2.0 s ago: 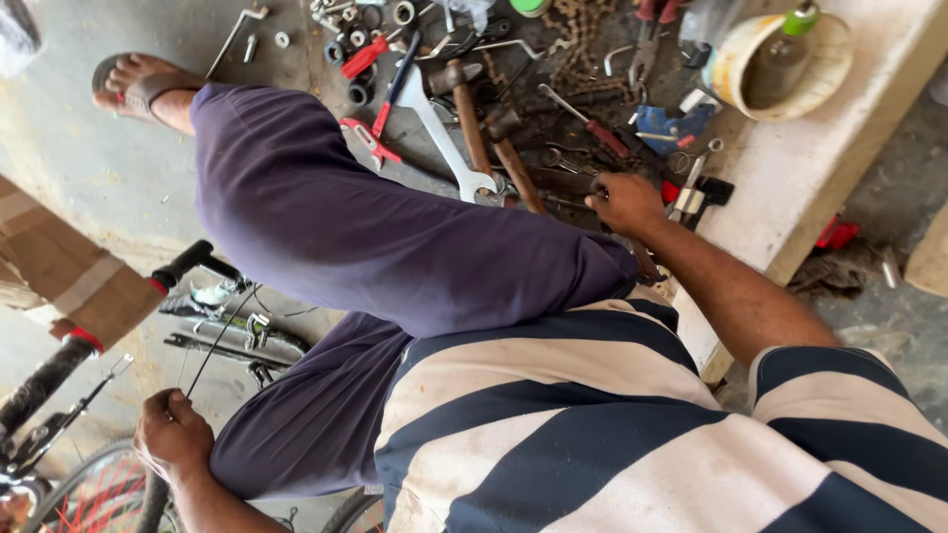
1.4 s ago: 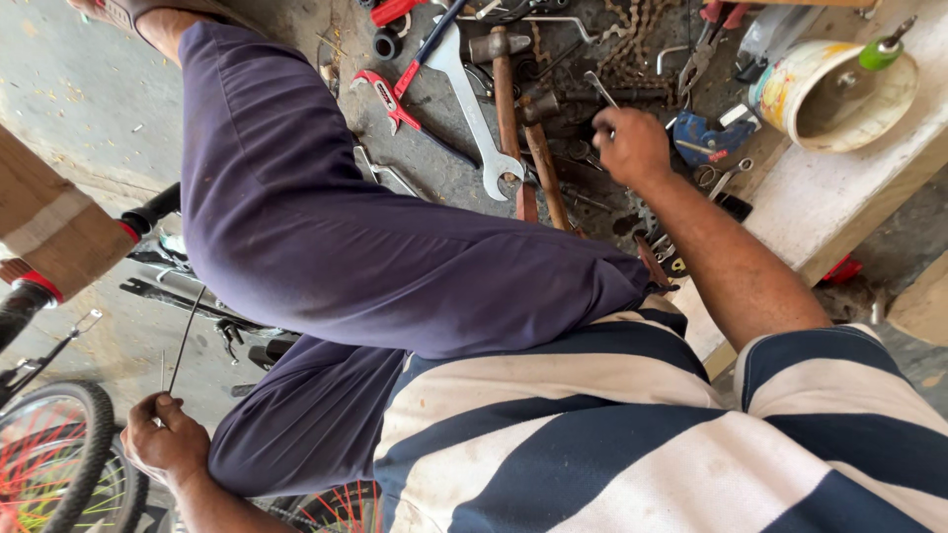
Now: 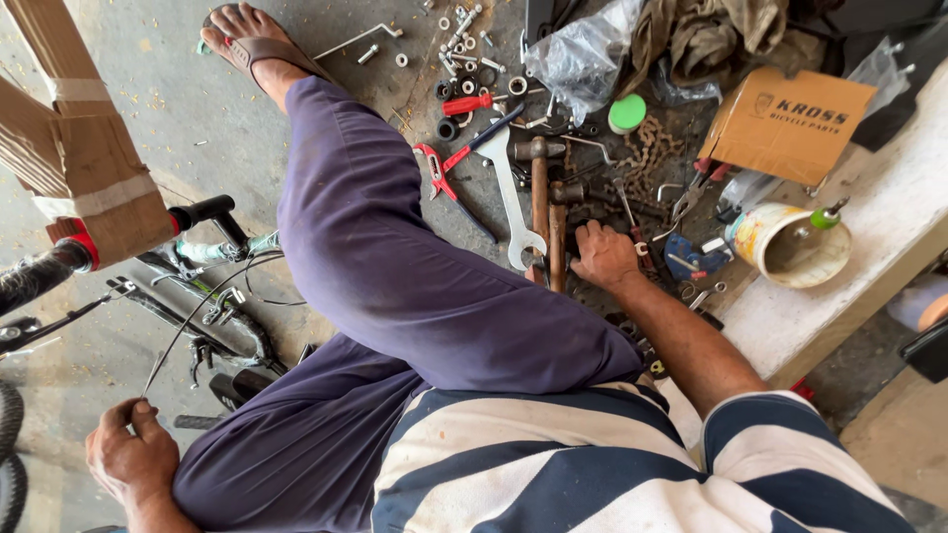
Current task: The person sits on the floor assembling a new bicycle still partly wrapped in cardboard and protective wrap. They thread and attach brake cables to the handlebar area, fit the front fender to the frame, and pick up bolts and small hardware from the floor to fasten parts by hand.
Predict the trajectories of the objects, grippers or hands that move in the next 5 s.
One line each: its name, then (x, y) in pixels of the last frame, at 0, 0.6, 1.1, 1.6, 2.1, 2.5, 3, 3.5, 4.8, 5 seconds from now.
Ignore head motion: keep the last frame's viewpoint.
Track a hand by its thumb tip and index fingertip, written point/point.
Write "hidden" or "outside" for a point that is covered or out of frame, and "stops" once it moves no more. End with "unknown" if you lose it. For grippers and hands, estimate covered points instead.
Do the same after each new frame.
black brake cable: (185, 326) (203, 322) (207, 327) (207, 328) (132, 369) (123, 402) (225, 374) (229, 371) (190, 371) (200, 326)
curved metal brake cable guide: hidden hidden (543, 43) (543, 43) (529, 40) (387, 162) (288, 236) (285, 237) hidden hidden
clear plastic bag of parts: (581, 59) (581, 59) (658, 25) (660, 22) (660, 22) hidden hidden hidden hidden hidden
left hand: (141, 412)/(146, 415) (164, 427)/(169, 424) (179, 437)/(180, 433) (170, 440)/(173, 439) (194, 403)/(185, 397) (227, 384)/(216, 381) (243, 382)/(230, 381) (247, 377)/(234, 375) (174, 384)/(129, 386) (107, 303)/(71, 300)
right hand: (576, 260)/(585, 242) (538, 58)/(548, 22) (610, 84)/(609, 62) (552, 56)/(558, 39) (528, 42)/(525, 18) (317, 233)/(299, 231) (250, 278)/(231, 262) (250, 288)/(228, 270) (210, 316)/(213, 314) (168, 287)/(167, 278)

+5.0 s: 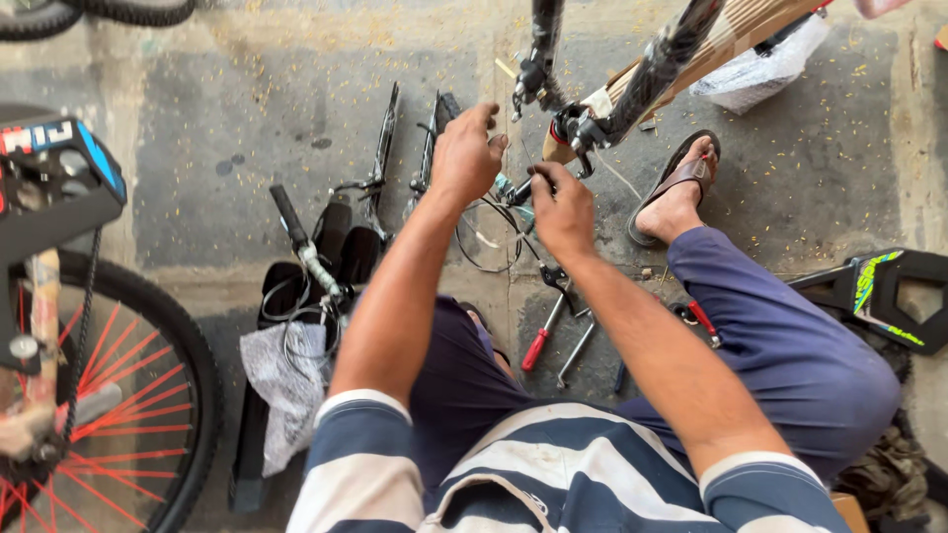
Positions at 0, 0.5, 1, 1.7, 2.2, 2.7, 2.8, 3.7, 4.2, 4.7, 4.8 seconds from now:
black brake cable: (501, 207) (500, 213) (500, 202) (496, 208) (497, 200) (502, 194) (502, 199) (508, 192) (499, 219) (523, 185) (525, 182)
curved metal brake cable guide: hidden (515, 127) (518, 134) (528, 137) (531, 131) (530, 118) (528, 121) (531, 123) (539, 125) (547, 127) (548, 162)
plastic-wrapped black and green bicycle fork: (659, 71) (659, 71) (666, 70) (638, 98) (635, 98) (638, 87) (631, 88) (631, 89) (650, 87) (651, 83) (650, 79)
small silver spanner: hidden hidden hidden hidden hidden hidden hidden hidden hidden (578, 253) (554, 251)
left hand: (506, 135)/(496, 107) (513, 130)/(507, 120) (517, 137)/(511, 128) (514, 109)/(521, 114) (509, 108)/(515, 120) (522, 127)/(517, 135) (518, 126)/(511, 127) (522, 126)/(517, 134) (534, 123)/(527, 112) (544, 140)/(545, 125) (538, 128)/(546, 127)
right hand: (537, 177)/(534, 170) (538, 161)/(536, 145) (532, 147)/(531, 136) (530, 144)/(514, 152) (542, 128)/(531, 134) (539, 124)/(532, 129) (538, 123)/(536, 131) (544, 122)/(540, 135) (548, 264)/(542, 262) (567, 252)/(563, 256) (565, 250)/(561, 244)

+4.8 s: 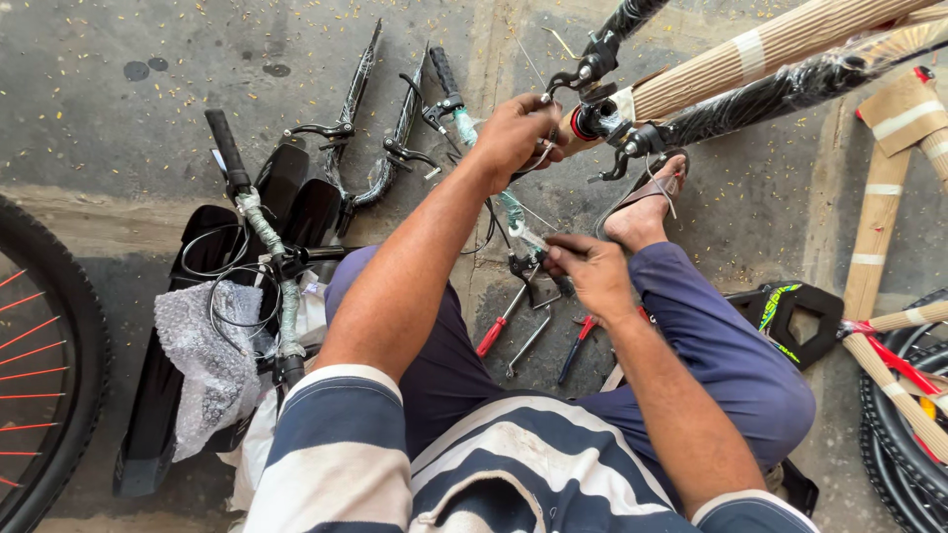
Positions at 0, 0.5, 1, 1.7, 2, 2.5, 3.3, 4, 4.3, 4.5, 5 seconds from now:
black brake cable: (526, 167) (543, 152) (547, 147) (560, 114) (551, 124) (564, 106) (573, 100) (560, 115) stops
plastic-wrapped black and green bicycle fork: (748, 101) (782, 95) (803, 93) (790, 94) (794, 86) (807, 96) (844, 92) (843, 90) (841, 88) (827, 100) (817, 95)
small silver spanner: (541, 244) (554, 99) (561, 121) (570, 148) (580, 145) (576, 145) (566, 56) (559, 71) (560, 76) (561, 80) (557, 89)
left hand: (553, 114)/(557, 114) (565, 99)/(571, 85) (583, 103)/(582, 90) (550, 89)/(559, 72) (560, 75)/(570, 79) (565, 85)/(572, 65) (556, 65)/(573, 46) (562, 68)/(581, 50) (564, 72)/(582, 55) (557, 73)/(576, 57) (551, 71)/(571, 60)
right hand: (554, 246)/(548, 239) (585, 100)/(581, 95) (557, 70)/(565, 70) (564, 159)/(563, 149) (577, 156)/(572, 150) (592, 160)/(584, 139) (567, 50)/(588, 1) (571, 70)/(577, 71) (558, 52)/(566, 57) (567, 102)/(569, 80) (573, 104)/(569, 94)

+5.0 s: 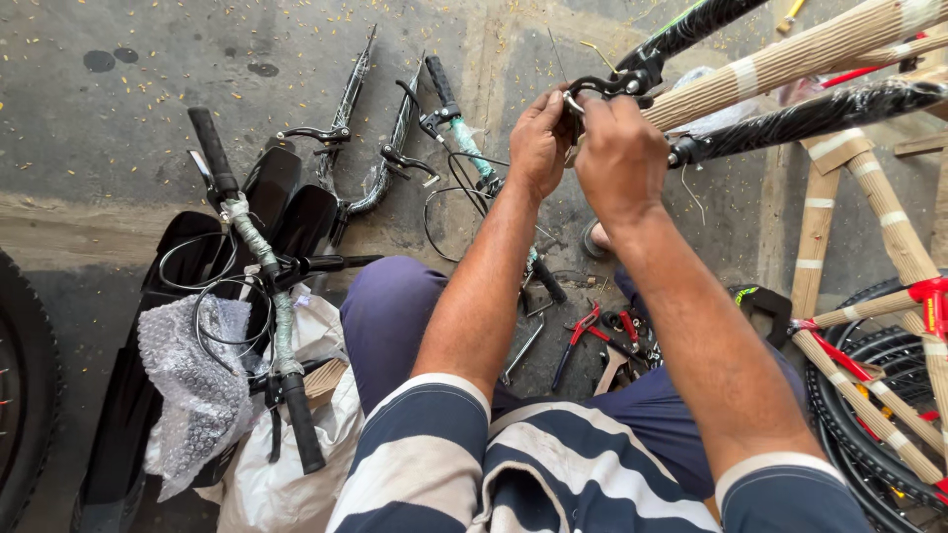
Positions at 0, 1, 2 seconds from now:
plastic-wrapped black and green bicycle fork: (800, 121) (790, 120) (753, 131)
right hand: (590, 120)/(586, 110) (580, 110)/(586, 115) (562, 105)/(568, 116)

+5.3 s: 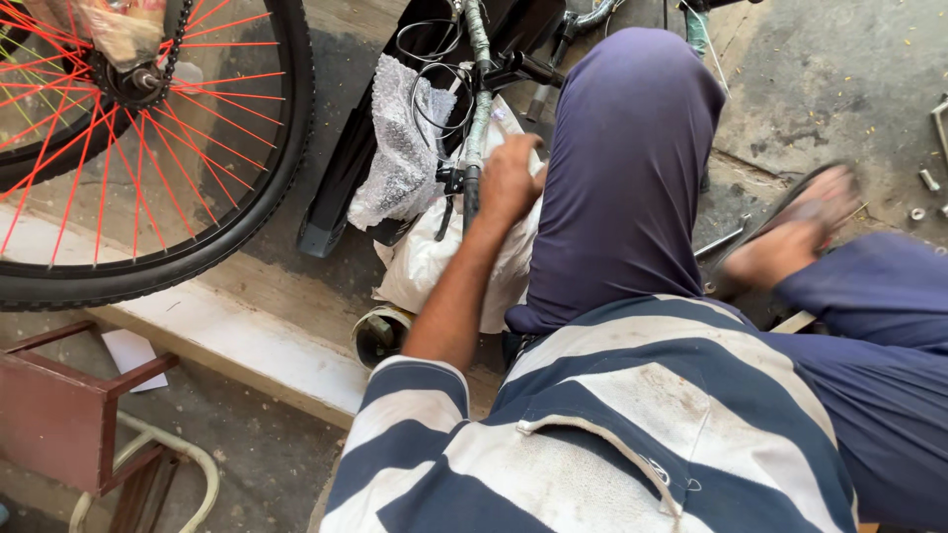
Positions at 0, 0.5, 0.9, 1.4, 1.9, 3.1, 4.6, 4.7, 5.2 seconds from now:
white sack: (444, 259) (480, 254) (484, 249) (438, 262) (465, 268) (465, 268) hidden hidden hidden
black plastic fender: (360, 133) (360, 133) (360, 133) (360, 133) (352, 142) outside (679, 114) (671, 120) (674, 145)
left hand: (540, 166)/(534, 145) (510, 120)/(506, 119) (499, 140)/(500, 141) (542, 197)/(532, 205) (352, 90)/(340, 99) outside (656, 63)/(657, 83) (658, 71)/(656, 94) (664, 156)/(631, 168)

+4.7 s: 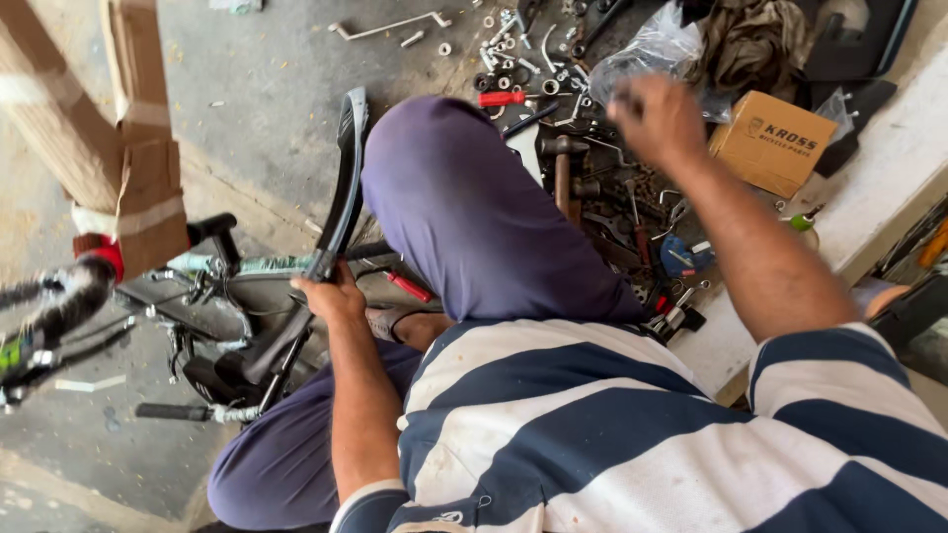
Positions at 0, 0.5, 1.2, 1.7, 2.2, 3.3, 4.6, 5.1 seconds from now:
black plastic fender: (326, 252) (351, 246) (353, 221) (346, 228) (346, 228) (346, 228) (346, 228) (336, 264)
long silver bolt: hidden hidden (568, 60) (564, 110) hidden hidden (538, 94) (396, 147)
left hand: (279, 273)/(307, 253) (355, 263)/(370, 275) (343, 223)/(346, 215) (305, 348)/(282, 343) (248, 476)/(236, 492) (254, 468)/(242, 483) (244, 455)/(242, 467) (322, 347)/(299, 331)
right hand: (609, 112)/(616, 95) (566, 108)/(570, 106) (573, 65)/(573, 38) (557, 115)/(560, 98) (511, 67)/(507, 64) (508, 71)/(499, 64) (524, 102)/(533, 83) (421, 160)/(409, 137)

